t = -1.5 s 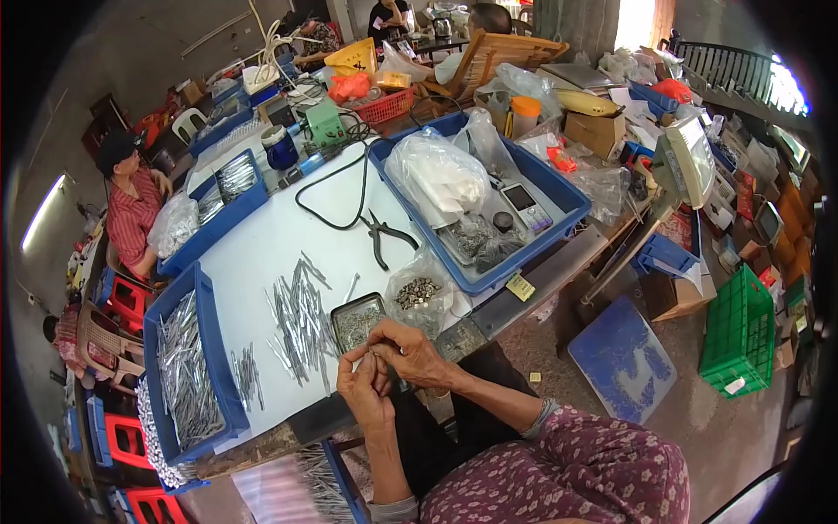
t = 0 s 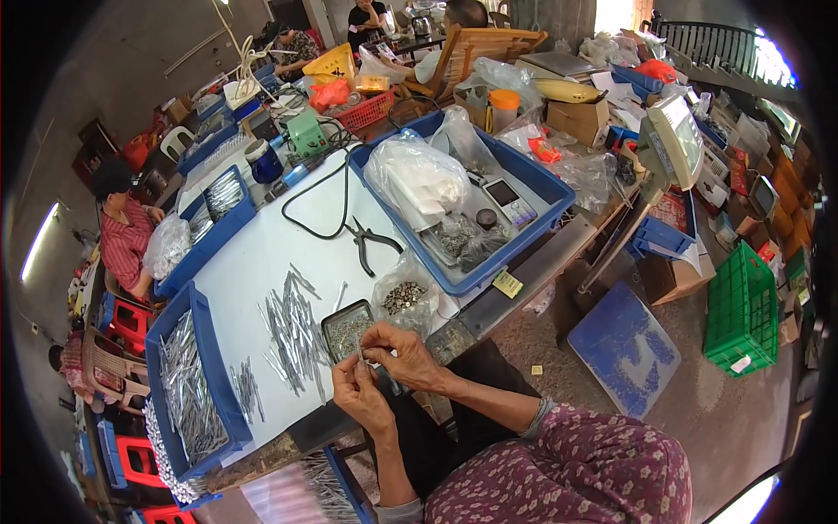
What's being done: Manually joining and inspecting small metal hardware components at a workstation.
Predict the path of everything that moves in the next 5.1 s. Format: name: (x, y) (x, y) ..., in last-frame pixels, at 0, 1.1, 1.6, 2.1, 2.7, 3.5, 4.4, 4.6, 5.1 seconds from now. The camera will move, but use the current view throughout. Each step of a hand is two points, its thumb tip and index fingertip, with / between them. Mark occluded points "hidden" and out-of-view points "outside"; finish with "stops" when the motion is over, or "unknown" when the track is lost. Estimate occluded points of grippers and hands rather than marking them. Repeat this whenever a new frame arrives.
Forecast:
right hand: (368, 352)/(367, 343) (370, 349)/(372, 340) (371, 341)/(376, 331) (371, 352)/(373, 336) (370, 350)/(375, 336) (374, 349)/(378, 337) (373, 354)/(375, 347) (374, 353)/(377, 350) (378, 348)/(386, 349)

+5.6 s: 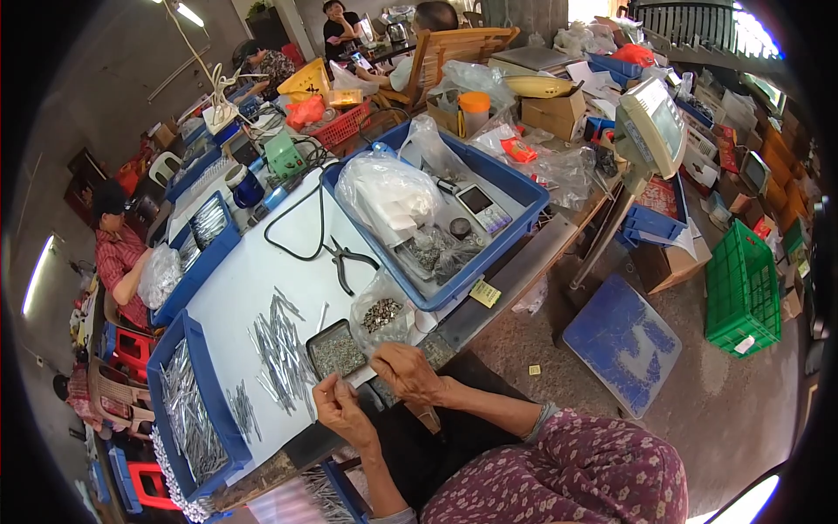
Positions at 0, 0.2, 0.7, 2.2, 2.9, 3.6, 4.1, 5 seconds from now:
right hand: (374, 363)/(383, 362) (378, 368)/(386, 365) (379, 399)/(384, 392) (414, 465)/(414, 458) stops

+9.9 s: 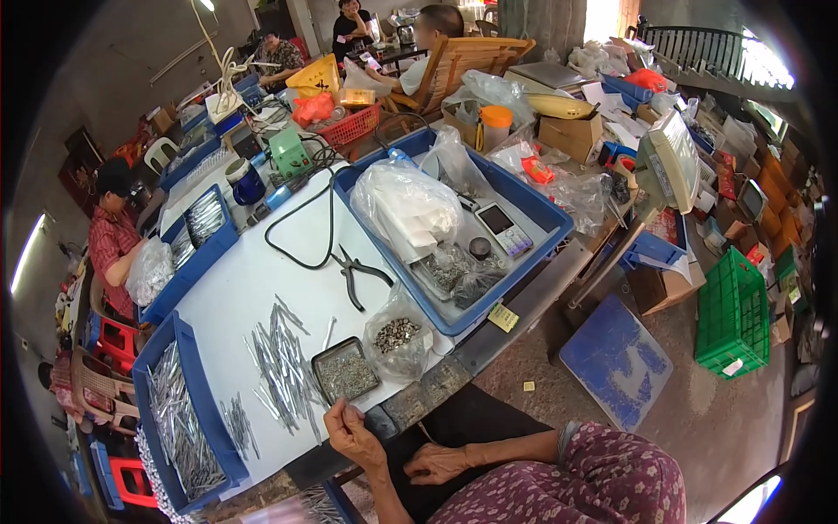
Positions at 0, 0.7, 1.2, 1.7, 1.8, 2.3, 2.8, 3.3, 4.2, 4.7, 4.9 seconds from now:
right hand: (414, 483)/(419, 476) (408, 486)/(416, 481) (409, 488)/(416, 483) (407, 487)/(413, 482) (407, 487)/(413, 483) (393, 483)/(401, 475) (386, 466)/(381, 455) (388, 452)/(384, 449) (405, 457)/(405, 453) (410, 457)/(403, 447) (409, 461)/(404, 453)

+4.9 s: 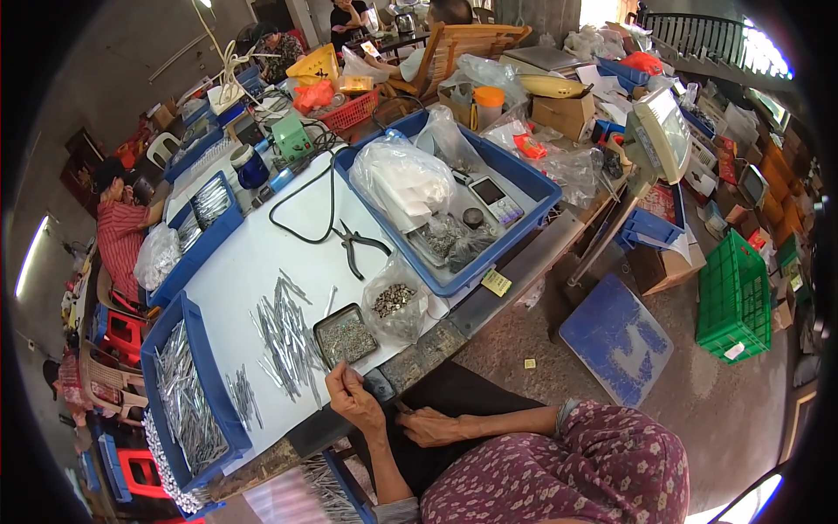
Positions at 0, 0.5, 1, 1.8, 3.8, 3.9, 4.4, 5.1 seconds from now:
thin silver metal strip: (344, 363) (326, 372) (323, 383) (316, 382) hidden hidden hidden hidden
thin silver metal strip: hidden hidden hidden hidden (255, 365) (254, 366) (326, 363) (345, 360)
left hand: (346, 371)/(346, 364) (326, 383)/(323, 374) (325, 393)/(322, 385) (318, 391)/(315, 383) (257, 377)/(250, 368) (258, 378)/(252, 367) (322, 366)/(323, 354) (340, 367)/(342, 357)
right hand: (408, 429)/(403, 422) (411, 402)/(403, 396) (404, 306)/(399, 300) (362, 337)/(360, 333) (359, 332)/(351, 329) (359, 332)/(351, 329) (350, 341)/(347, 335) (353, 354)/(350, 350)

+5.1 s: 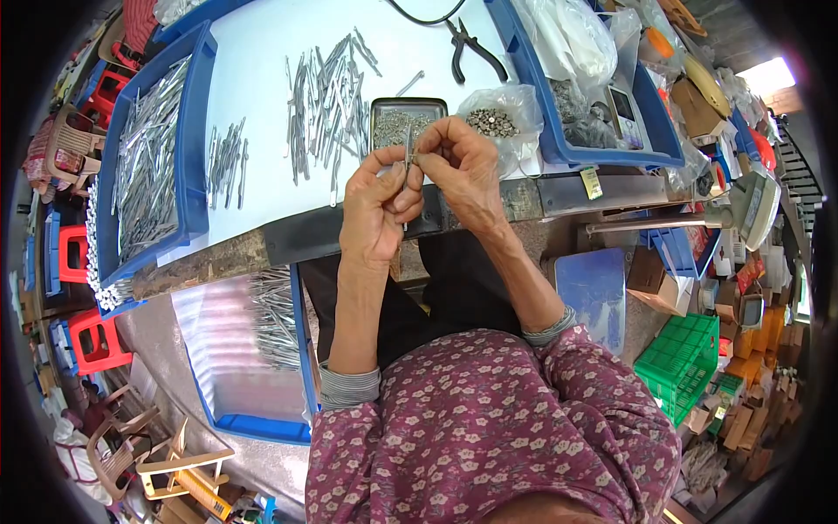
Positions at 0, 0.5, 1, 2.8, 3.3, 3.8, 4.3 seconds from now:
left hand: (396, 166)/(403, 154) (407, 164)/(405, 159) (400, 160)/(393, 150) (415, 170)/(413, 161) (410, 170)/(410, 159) (413, 169)/(413, 160) (402, 175)/(404, 163)
right hand: (421, 158)/(424, 150) (426, 161)/(427, 155) (418, 147)/(426, 130) (489, 124)/(492, 121) (428, 164)/(427, 150) stops

